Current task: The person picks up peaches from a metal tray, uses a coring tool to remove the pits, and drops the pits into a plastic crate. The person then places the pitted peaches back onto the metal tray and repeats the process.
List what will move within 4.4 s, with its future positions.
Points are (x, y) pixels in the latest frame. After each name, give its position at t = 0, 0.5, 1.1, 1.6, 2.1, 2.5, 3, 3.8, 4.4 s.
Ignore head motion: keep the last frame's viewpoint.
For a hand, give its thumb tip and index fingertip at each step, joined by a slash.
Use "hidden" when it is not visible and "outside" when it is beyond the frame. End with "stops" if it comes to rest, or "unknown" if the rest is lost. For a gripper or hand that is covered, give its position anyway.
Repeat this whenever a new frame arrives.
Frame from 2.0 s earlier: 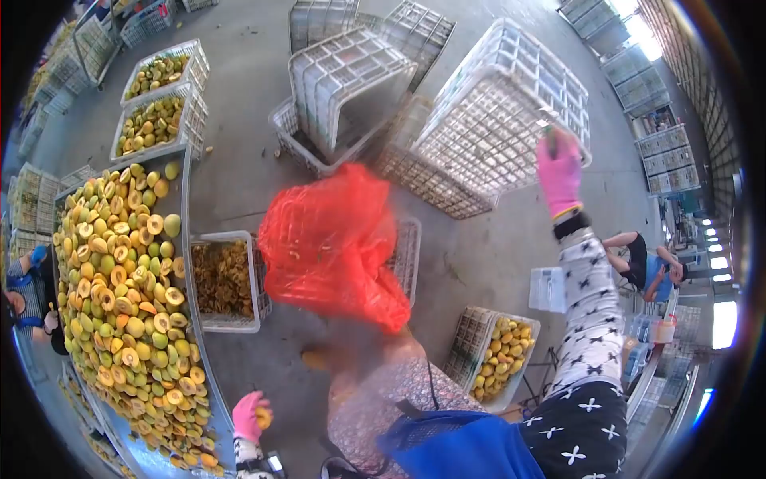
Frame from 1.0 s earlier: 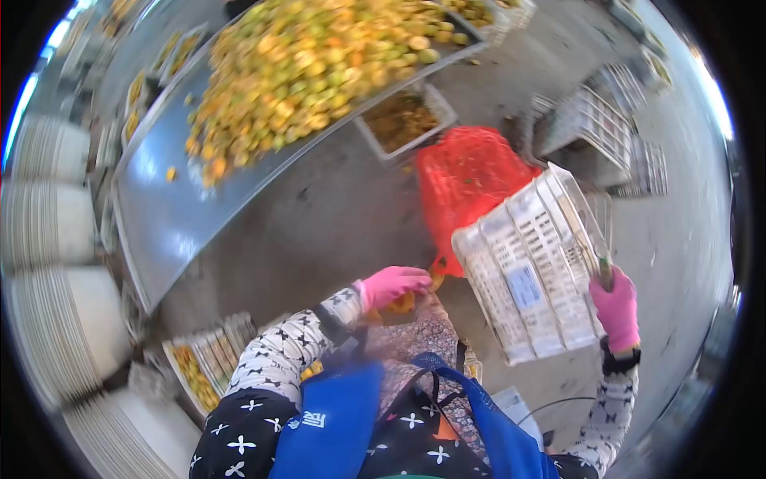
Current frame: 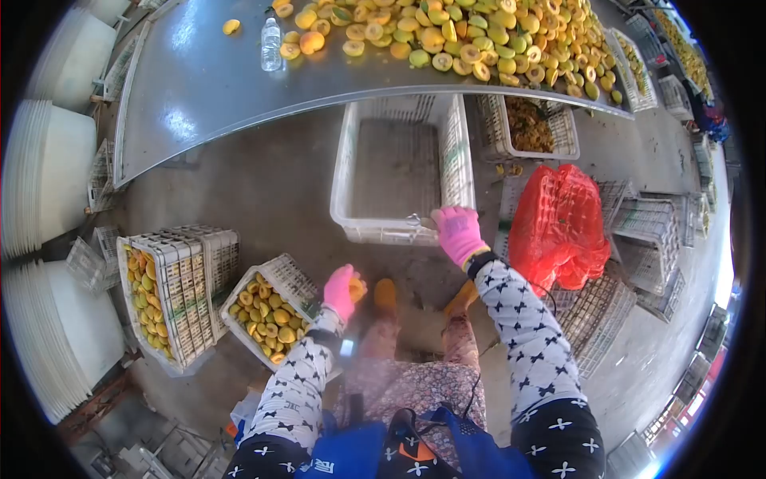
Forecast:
white plastic crate: (401, 168) (410, 155) (410, 155) (410, 155) (410, 155) (410, 155) (410, 155) (419, 165) (480, 153)
metal coring tool with green collar: (425, 222) (532, 327) (610, 269) (675, 193) (652, 176) (641, 169) (611, 107) (603, 100) (600, 96)
yellow peach half: (357, 289) (352, 151) stops
left hand: (346, 268)/(349, 270) (386, 242)/(379, 245) (481, 239)/(469, 238) (529, 140)/(522, 156) (557, 198)/(555, 205) (491, 135)/(479, 131) (426, 204)/(405, 200) (452, 188)/(445, 186) (521, 98)/(508, 90)
right hand: (440, 226)/(439, 220) (527, 331)/(528, 324) (517, 356)/(516, 354) (676, 193)/(675, 203) (675, 150)/(673, 155) (642, 170)/(643, 172) (607, 110)/(605, 102) (600, 102)/(600, 96) (597, 98)/(598, 93)

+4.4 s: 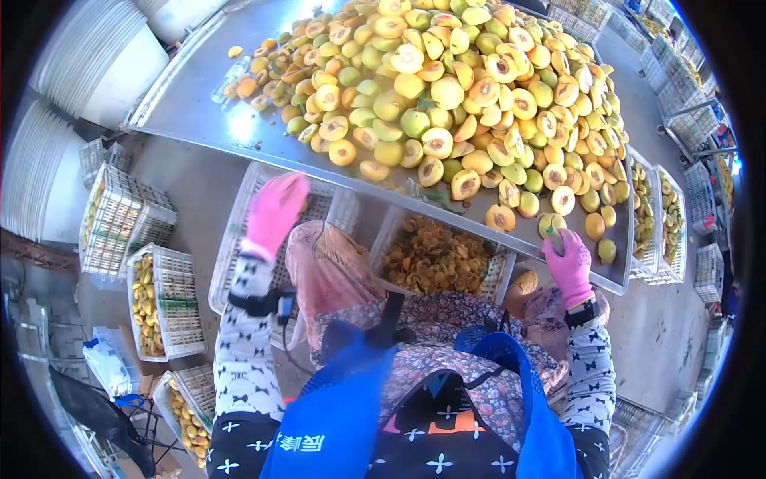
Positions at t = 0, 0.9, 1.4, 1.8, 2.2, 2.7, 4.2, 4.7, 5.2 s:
metal coring tool with green collar: (555, 239) (414, 181) (462, 249) (490, 254) (481, 259) (478, 237) (465, 292) (459, 296) (484, 278)
yellow peach half: (373, 169) (353, 167) (373, 197) (450, 223) (461, 233) (457, 230) (461, 265) (460, 259) hidden
left hand: (308, 192)/(302, 178) (349, 163)/(349, 147) (360, 185)/(373, 171) (450, 212)/(459, 199) (459, 213)/(467, 203) (471, 236)/(464, 199) (467, 234)/(471, 244) (466, 226)/(477, 249) (346, 154)/(323, 147)
right hand: (546, 243)/(553, 234) (414, 190)/(420, 178) (463, 264)/(467, 250) (483, 271)/(500, 250) (483, 285)/(487, 271) (484, 253)/(492, 226) (452, 312)/(459, 303) (458, 318)/(459, 314) (484, 293)/(490, 279)

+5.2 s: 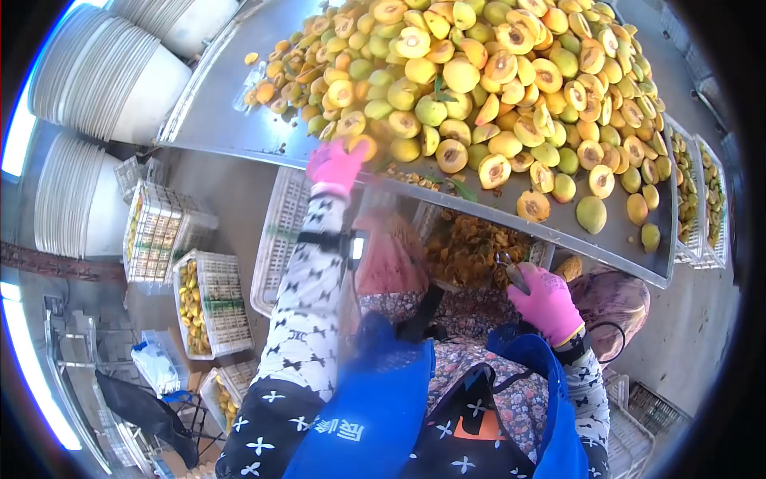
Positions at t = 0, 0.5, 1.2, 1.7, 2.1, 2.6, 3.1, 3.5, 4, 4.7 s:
metal coring tool with green collar: (515, 274) (483, 235) (482, 254) (474, 270) (476, 275) (490, 251) (480, 268) (492, 287) (542, 258) (502, 225)
orange-yellow peach half: (363, 147) (430, 194) (479, 239) (474, 247) (476, 255) (476, 238) (480, 241) (485, 249) hidden hidden
yellow peach half: (351, 125) (351, 125) (351, 125) (351, 125) (351, 125) (351, 125) (351, 125) (351, 125) (366, 142) (472, 226)
left hand: (364, 151)/(341, 145) (426, 174)/(437, 164) (482, 211)/(485, 211) (475, 213)/(486, 221) (478, 224)/(491, 237) (470, 216)/(487, 203) (475, 208)/(489, 220) (498, 205)/(511, 240) (362, 138)/(345, 136) (479, 235)/(481, 195)
right hand: (514, 290)/(521, 275) (479, 257)/(491, 229) (479, 279)/(490, 260) (468, 289)/(480, 270) (468, 295)/(480, 278) (481, 278)/(495, 265) (468, 290)/(481, 279) (480, 318)/(484, 318) (539, 275)/(551, 260) (491, 253)/(505, 221)

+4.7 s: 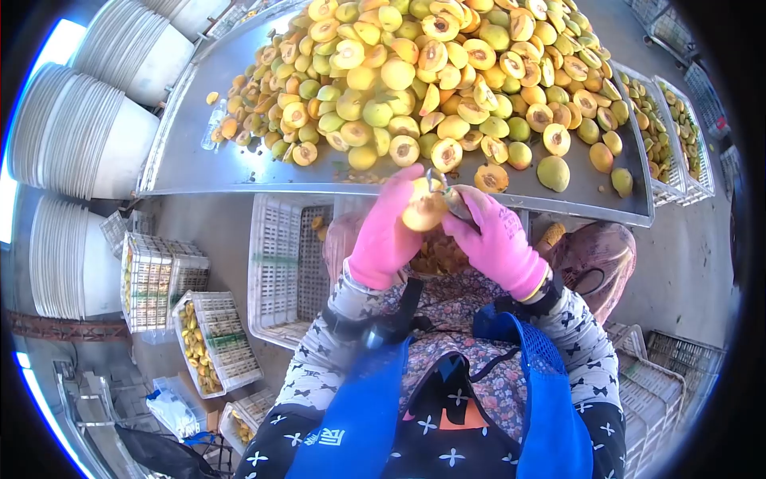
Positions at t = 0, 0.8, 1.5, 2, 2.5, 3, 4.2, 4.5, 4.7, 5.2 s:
metal coring tool with green collar: (451, 198) (454, 234) (442, 248) (443, 258) (442, 256) (459, 271) (461, 215) (453, 225) (451, 217) (463, 219)
yellow peach half: (424, 205) (438, 225) (433, 224) (433, 236) (430, 234) (383, 222) hidden hidden hidden hidden
yellow peach half: (363, 156) (363, 156) (363, 156) (363, 156) (363, 156) (363, 156) (443, 203) (443, 206) (440, 202) (440, 195)
left hand: (430, 211)/(426, 176) (434, 195)/(438, 181) (427, 179)/(447, 203) (422, 188)/(446, 214) (426, 184)/(442, 208) (373, 185)/(389, 199) (432, 183)/(444, 172) (441, 191)/(443, 180) (438, 183)/(440, 171) (413, 187)/(437, 160)
right hand: (447, 226)/(454, 193) (451, 256)/(463, 242) (438, 264)/(449, 252) (435, 287)/(437, 284) (440, 284)/(437, 284) (463, 296)/(469, 283) (460, 237)/(473, 217) (454, 250)/(465, 235) (450, 242)/(460, 226) (465, 236)/(475, 222)

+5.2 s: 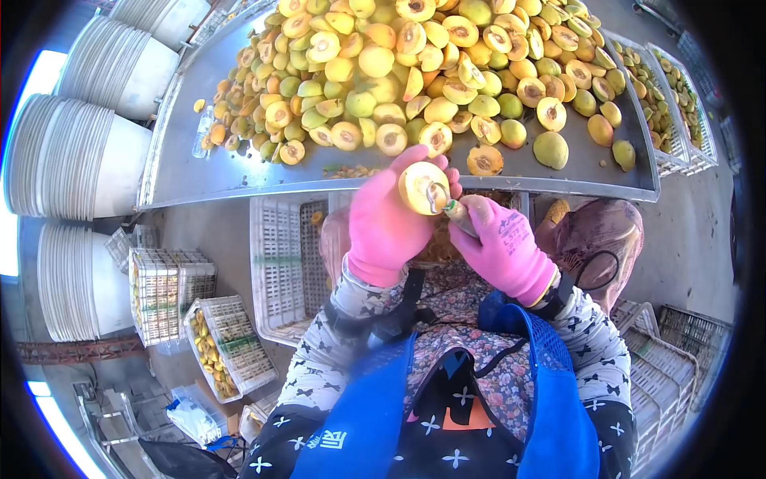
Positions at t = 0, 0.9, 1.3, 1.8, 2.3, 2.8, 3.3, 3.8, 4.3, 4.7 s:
metal coring tool with green collar: (454, 210) (449, 216) (440, 229) (445, 244) (443, 264) (488, 212) (498, 230) (453, 223) (448, 234) (442, 242)
yellow peach half: (424, 188) (429, 206) (431, 200) (438, 214) (432, 222) hidden hidden hidden hidden hidden
yellow peach half: (346, 135) (346, 135) (346, 135) (346, 135) (346, 135) (346, 135) (337, 147) (426, 211) (431, 213) (439, 212)
left hand: (395, 181)/(420, 148) (424, 178)/(430, 167) (407, 164)/(435, 172) (417, 166)/(448, 190) (444, 180)/(460, 213) (318, 157)/(310, 144) (344, 145)/(333, 131) (413, 193)/(426, 168) (423, 191)/(425, 171) (418, 173)/(444, 177)
right hand: (457, 227)/(466, 211) (448, 244)/(459, 223) (441, 252)/(450, 236) (438, 276)/(437, 276) (443, 297)/(444, 294) (490, 235)/(497, 223) (494, 239)/(502, 217) (453, 245)/(460, 210) (446, 260)/(458, 242) (437, 272)/(448, 254)

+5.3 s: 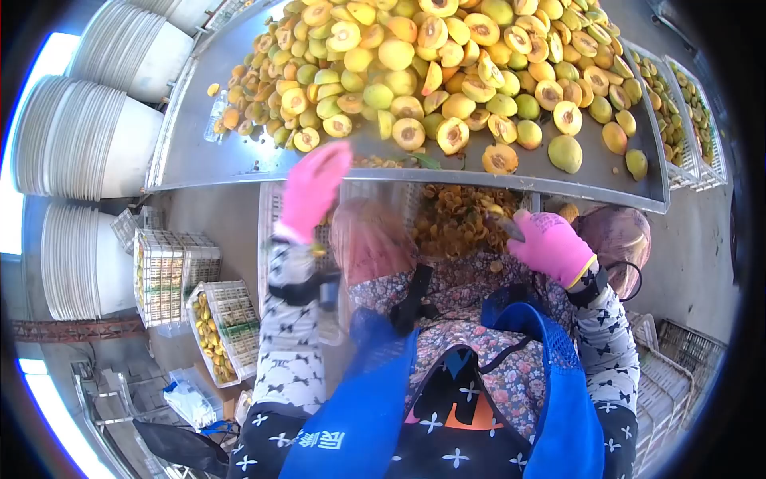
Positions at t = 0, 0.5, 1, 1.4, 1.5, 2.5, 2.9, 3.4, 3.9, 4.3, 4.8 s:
metal coring tool with green collar: (509, 228) (523, 218) (463, 216) (466, 225) (462, 232) (456, 237) (469, 253) (512, 206) (507, 193) (507, 154) (478, 195)
yellow peach half: (408, 133) (409, 143) (442, 192) (448, 215) (449, 214) (450, 208) (456, 224) hidden hidden hidden hidden
yellow peach half: hidden hidden (383, 126) (383, 126) (383, 126) (383, 126) (383, 126) (383, 126) (399, 127) (466, 162) (451, 177)
left hand: (352, 164)/(351, 148) (415, 146)/(407, 127) (419, 167)/(438, 149) (446, 182)/(454, 182) (446, 181)/(454, 179) (424, 173)/(455, 188) (446, 166)/(472, 201) (346, 133)/(342, 134) (404, 123)/(407, 110) (462, 162)/(454, 117) (459, 164)/(458, 126)
right hand: (513, 250)/(526, 238) (525, 237)/(536, 220) (458, 241)/(470, 205) (466, 245)/(475, 226) (463, 251)/(471, 232) (446, 270)/(451, 264) (463, 284)/(454, 278) (513, 228)/(521, 212) (503, 218)/(513, 183) (479, 171)/(476, 160) (478, 211)/(491, 188)

